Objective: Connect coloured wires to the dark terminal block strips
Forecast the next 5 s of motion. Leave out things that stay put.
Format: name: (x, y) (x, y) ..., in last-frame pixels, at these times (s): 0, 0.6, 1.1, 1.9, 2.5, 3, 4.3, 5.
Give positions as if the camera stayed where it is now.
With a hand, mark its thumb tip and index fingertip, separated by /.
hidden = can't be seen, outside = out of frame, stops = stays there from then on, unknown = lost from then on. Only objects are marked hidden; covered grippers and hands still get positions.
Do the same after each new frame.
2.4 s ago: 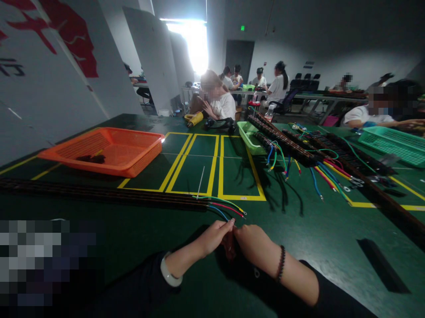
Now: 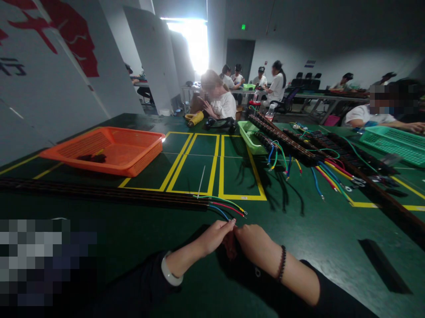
right hand: (242, 234)/(236, 235) (241, 235)/(237, 236) (243, 234)/(238, 237) (242, 234)/(237, 236) (242, 234)/(237, 236) (241, 234)/(237, 235) (233, 204)/(233, 201) (228, 212)/(229, 210)

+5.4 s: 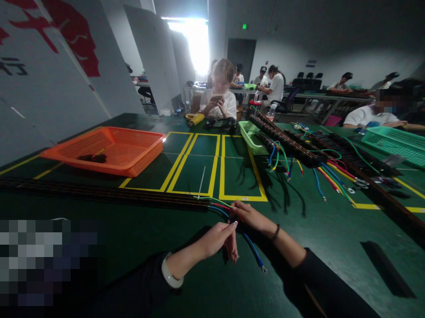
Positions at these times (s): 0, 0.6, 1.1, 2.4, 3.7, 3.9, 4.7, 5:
left hand: (238, 221)/(236, 248) (231, 213)/(241, 221) (227, 213)/(229, 216) (230, 215)/(233, 218) (230, 214)/(233, 221) (230, 214)/(231, 220) (229, 213)/(232, 219) (227, 212)/(234, 222)
right hand: (232, 207)/(231, 214) (229, 216)/(231, 220) (230, 223)/(228, 217) (232, 235)/(230, 225) (238, 204)/(237, 202) (239, 210)/(234, 206) (238, 233)/(234, 228) (242, 216)/(239, 215)

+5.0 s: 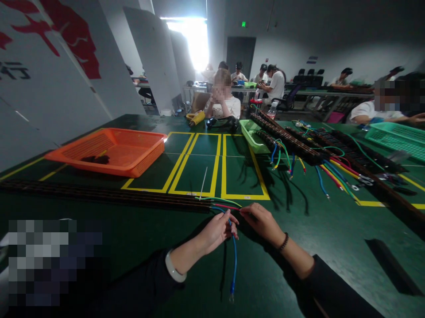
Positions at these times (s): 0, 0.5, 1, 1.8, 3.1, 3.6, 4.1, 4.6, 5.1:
long dark terminal strip with coloured wires: (122, 197) (121, 196) (120, 195) (120, 196) (115, 199) (119, 193) (148, 195) (148, 194) (162, 196)
left hand: (230, 211)/(236, 221) (229, 210)/(235, 218) (229, 210)/(233, 218) (238, 216)/(238, 228) (241, 230)/(243, 244) (230, 217)/(235, 215) (219, 213)/(212, 204) (216, 209)/(216, 201) (229, 216)/(229, 211)
right hand: (244, 215)/(241, 214) (242, 211)/(240, 213) (236, 242)/(234, 227) (249, 228)/(238, 219) (210, 208)/(207, 194) (211, 197)/(209, 189) (240, 198)/(237, 189) (173, 211)/(173, 188) (201, 210)/(199, 193)

